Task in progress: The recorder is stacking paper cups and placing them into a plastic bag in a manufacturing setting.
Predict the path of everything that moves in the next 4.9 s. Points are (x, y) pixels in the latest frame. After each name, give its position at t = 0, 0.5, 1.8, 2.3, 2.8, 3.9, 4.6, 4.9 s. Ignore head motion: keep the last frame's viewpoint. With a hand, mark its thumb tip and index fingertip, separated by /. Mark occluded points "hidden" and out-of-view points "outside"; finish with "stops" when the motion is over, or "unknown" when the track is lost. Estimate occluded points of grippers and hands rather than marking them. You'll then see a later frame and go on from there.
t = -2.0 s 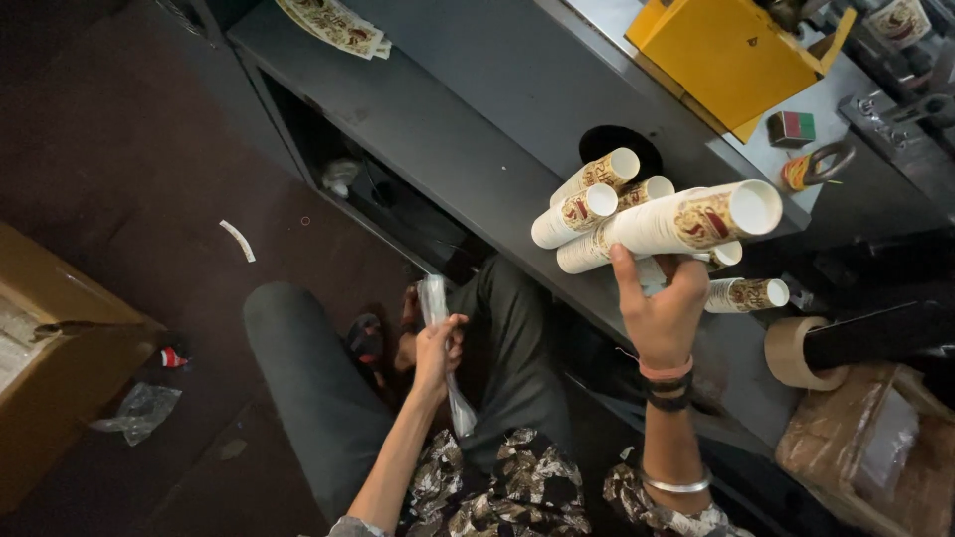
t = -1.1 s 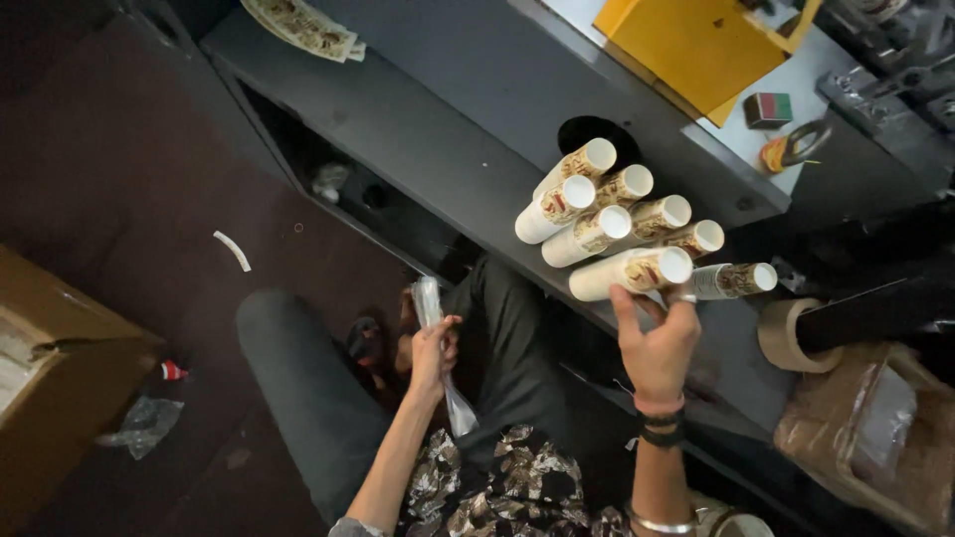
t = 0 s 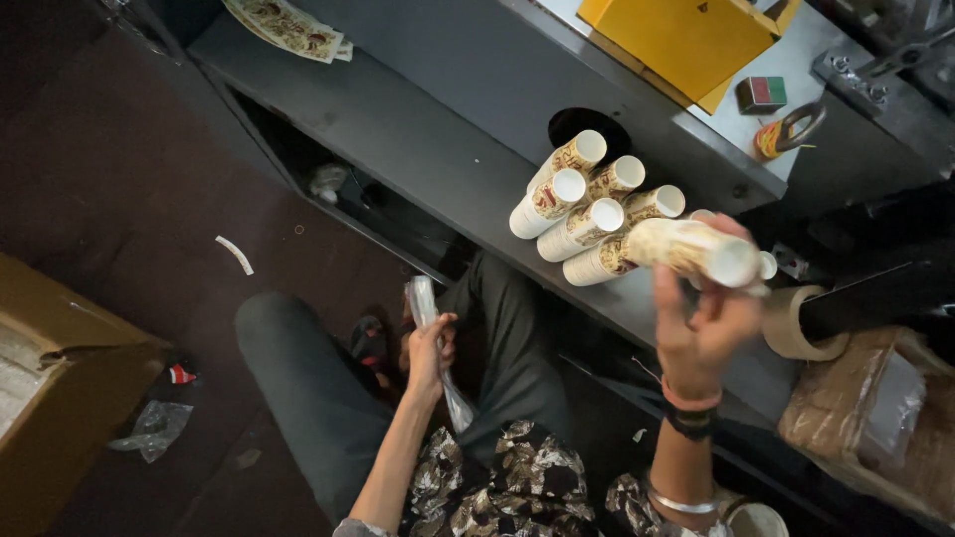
bundle of clear plastic bags: (434, 351) (439, 348) hidden (396, 306) (358, 330) (520, 409) stops
long stack of printed paper cups: hidden hidden hidden outside (443, 426) (754, 316) (763, 287) (895, 313)
right hand: (660, 271)/(709, 226) (693, 311)/(735, 296) unknown

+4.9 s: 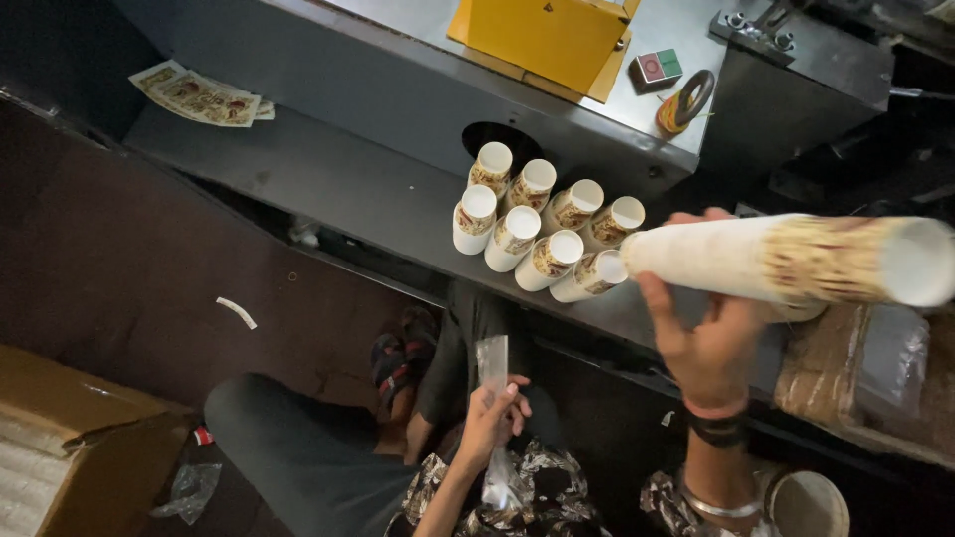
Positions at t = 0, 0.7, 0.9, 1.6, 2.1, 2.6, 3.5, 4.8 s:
long stack of printed paper cups: (783, 258) (649, 296) (650, 290) (762, 302) (776, 279) (687, 327) (654, 303) (632, 300)
stack of printed paper cups: hidden hidden hidden (630, 296) (630, 296) (633, 298) (652, 253) (652, 253)
right hand: (645, 278)/(700, 223) (611, 313)/(641, 281) (621, 309)/(664, 264) (700, 308)/(769, 266) (718, 279)/(773, 251) (643, 331)/(679, 311) (622, 314)/(662, 287) (647, 314)/(689, 291)

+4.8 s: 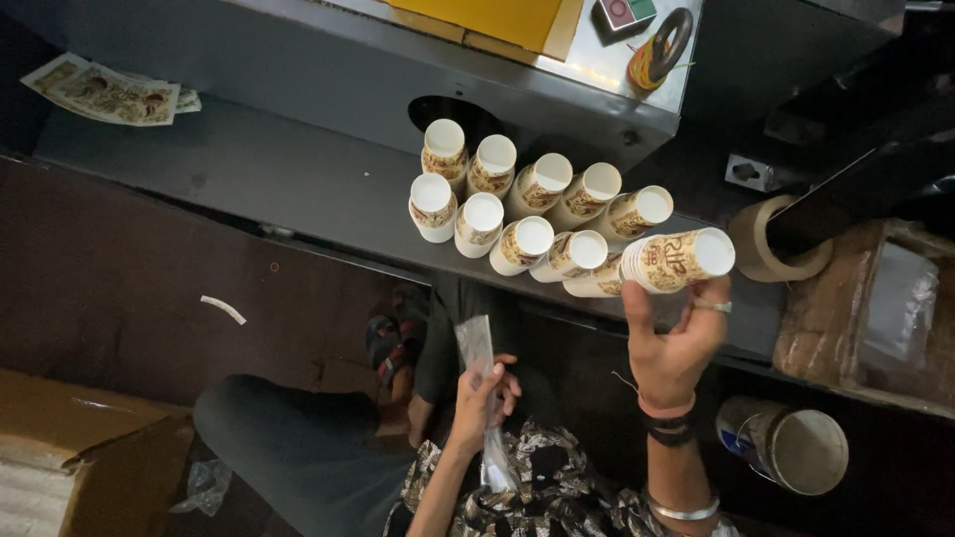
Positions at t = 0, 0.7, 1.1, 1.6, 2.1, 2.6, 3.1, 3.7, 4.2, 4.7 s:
long stack of printed paper cups: (600, 277) (600, 277) (600, 277) (685, 274) (694, 289) (666, 288) (720, 277) (729, 281) (715, 297) (623, 270)
short stack of printed paper cups: (676, 260) (675, 259) (682, 230) stops
right hand: (628, 290)/(673, 259) (643, 270)/(698, 228) (628, 293)/(685, 251) (643, 291)/(684, 246) (658, 300)/(695, 280) (638, 302)/(686, 268) (709, 299)/(761, 266) (680, 291)/(758, 254) (661, 305)/(708, 268) (582, 284)/(616, 266)

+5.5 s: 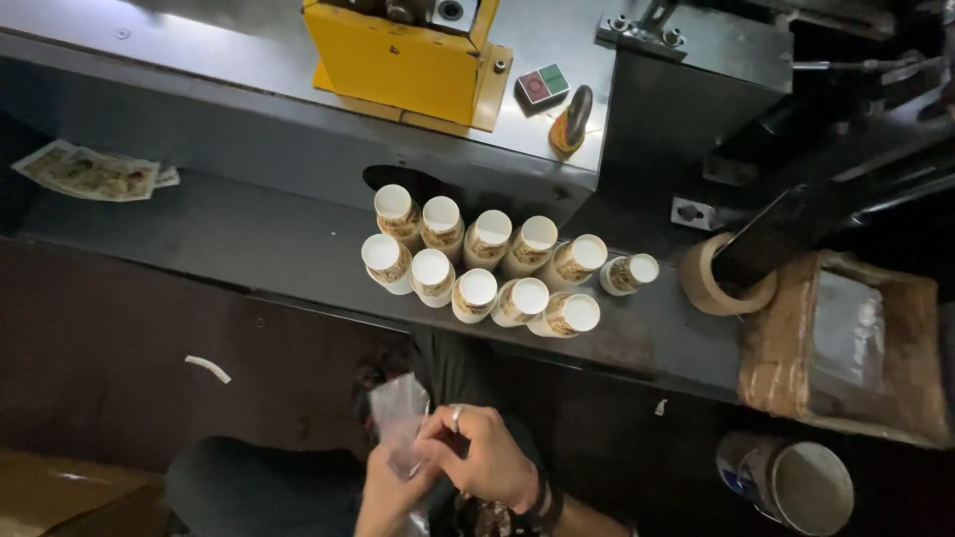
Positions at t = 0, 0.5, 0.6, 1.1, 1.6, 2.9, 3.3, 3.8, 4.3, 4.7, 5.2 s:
bundle of clear plastic bags: (400, 425) (423, 446) (417, 446) (363, 434) (381, 446) (449, 388) (386, 467) (361, 484) (227, 511) (408, 436) (411, 425)
long stack of printed paper cups: (564, 315) (564, 315) (564, 315) (564, 315) (564, 315) (448, 493) (420, 496) (416, 506) hidden hidden hidden
clear plastic bag: hidden hidden hidden (410, 473) (423, 492) (448, 493) (421, 485) (415, 506) hidden hidden hidden
left hand: (427, 451)/(423, 423) (435, 449)/(436, 432) (433, 449)/(436, 444) (417, 439)/(425, 428) (420, 460)/(434, 465) (482, 407)/(488, 407) (415, 479)/(424, 463) (403, 514)/(406, 486) (400, 508)/(362, 461) (426, 460)/(420, 436) (426, 437)/(439, 442)
right hand: (421, 441)/(426, 438) (447, 421)/(447, 420) (448, 414)/(450, 420) (426, 427)/(399, 405) (446, 451)/(451, 469) (478, 475)/(465, 451) (433, 429)/(421, 448) (413, 487)/(405, 437) (398, 453)/(390, 429) (416, 450)/(429, 449) (469, 432)/(481, 462)

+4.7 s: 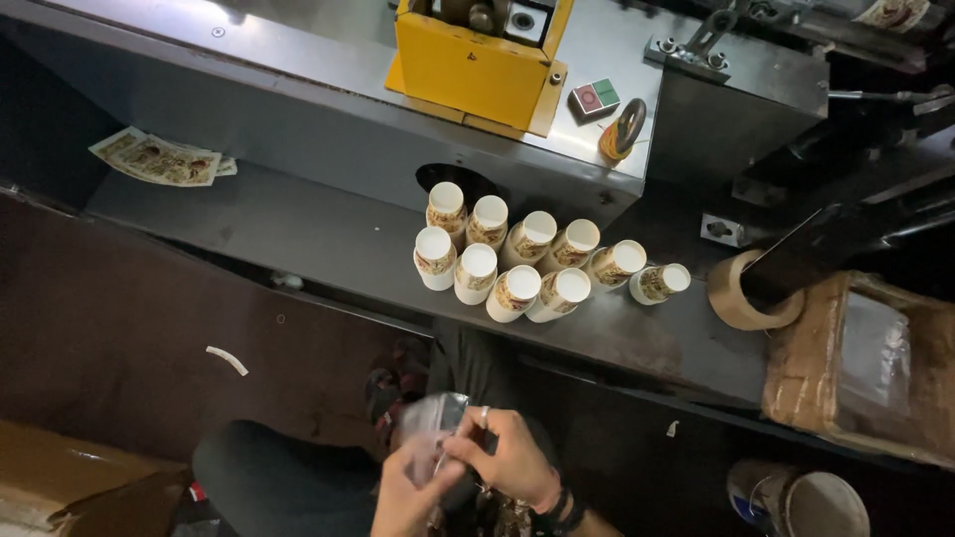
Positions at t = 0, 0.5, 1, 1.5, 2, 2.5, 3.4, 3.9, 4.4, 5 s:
bundle of clear plastic bags: (428, 436) (433, 424) (402, 440) (487, 482) (461, 334) (469, 378) (388, 456) (278, 482) (408, 431) (397, 438)
stack of printed paper cups: (558, 295) (558, 295) (558, 295) (558, 295) (558, 295) (485, 433) (428, 465) outside stops
clear plastic bag: hidden (489, 461) (398, 464) (481, 495) (485, 396) (480, 442) (433, 459) outside stops
left hand: (444, 460)/(439, 437) (448, 437)/(459, 443) (436, 457)/(451, 455) (484, 499)/(485, 491) (537, 346)/(540, 338) (498, 375)/(505, 376) (406, 486)/(407, 470) (309, 492)/(264, 463) (409, 461)/(414, 453) (426, 447)/(433, 438)
right hand: (446, 444)/(457, 445) (498, 431)/(509, 461) (468, 417)/(456, 428) (485, 523)/(484, 505) (580, 319)/(582, 308) (521, 385)/(516, 380) unknown

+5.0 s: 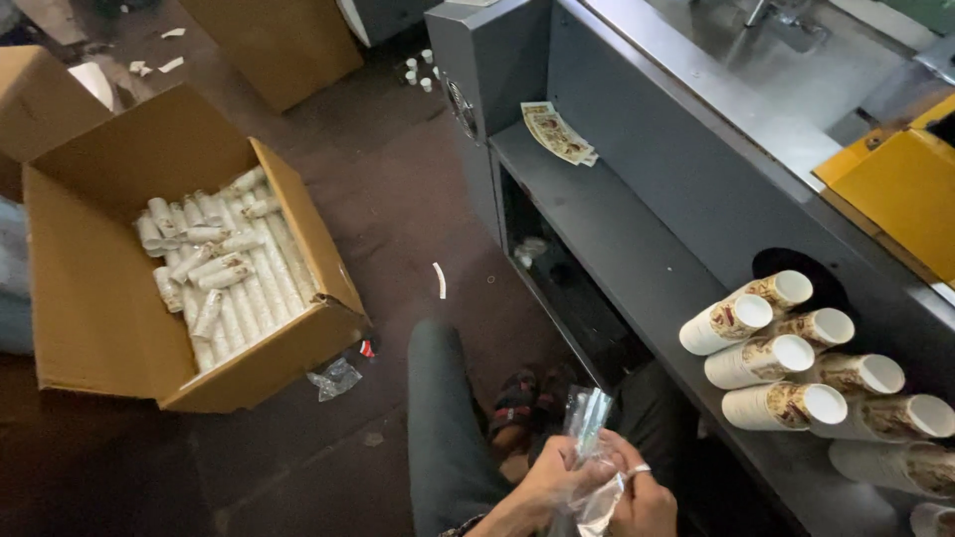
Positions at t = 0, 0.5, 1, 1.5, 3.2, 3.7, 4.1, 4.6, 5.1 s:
bundle of clear plastic bags: (586, 440) (599, 447) (653, 437) (719, 425) (599, 492) (593, 523) (590, 524) (326, 407) (614, 475)
stack of printed paper cups: (782, 406) (782, 406) (782, 406) (801, 418) hidden hidden hidden (213, 237) (213, 237)
clear plastic bag: (597, 500) (573, 509) (695, 468) (837, 419) hidden hidden hidden (213, 237) (213, 237)
left hand: (608, 468)/(614, 468) (606, 477)/(611, 484) (603, 507)/(604, 513) (770, 410)/(778, 407) (593, 521)/(588, 490) (592, 527)/(593, 525) (578, 528)/(585, 527) (346, 390)/(352, 369) (605, 497)/(610, 454)
right hand: (617, 462)/(611, 442) (652, 478)/(642, 496) (621, 528)/(613, 521) (876, 432)/(883, 427) (593, 521)/(611, 525) unknown

